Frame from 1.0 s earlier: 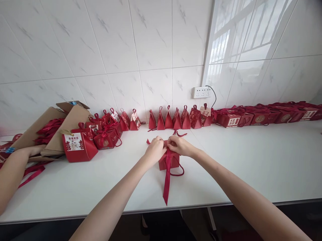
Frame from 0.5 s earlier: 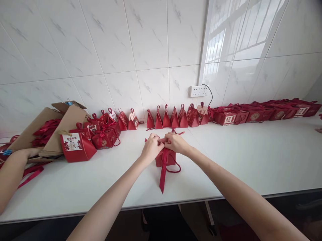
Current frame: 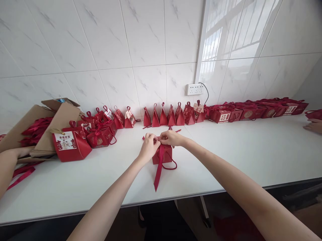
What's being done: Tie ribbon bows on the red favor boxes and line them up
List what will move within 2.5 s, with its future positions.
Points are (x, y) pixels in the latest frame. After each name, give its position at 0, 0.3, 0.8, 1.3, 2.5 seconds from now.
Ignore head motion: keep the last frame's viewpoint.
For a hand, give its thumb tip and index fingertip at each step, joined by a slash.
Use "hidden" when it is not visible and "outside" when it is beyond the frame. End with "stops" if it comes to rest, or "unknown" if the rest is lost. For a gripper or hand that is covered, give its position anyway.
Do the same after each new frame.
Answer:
red favor box with ribbon: (163, 153) (164, 156) (166, 163) (167, 164) (167, 166)
left hand: (157, 142)/(159, 142) (160, 143)/(160, 145) (164, 150)/(164, 150) (165, 150)/(163, 150) (156, 117)/(158, 109)
right hand: (162, 142)/(162, 143) (165, 146)/(166, 147) (173, 152)/(171, 151) (164, 154)/(174, 154) (172, 112)/(173, 117)

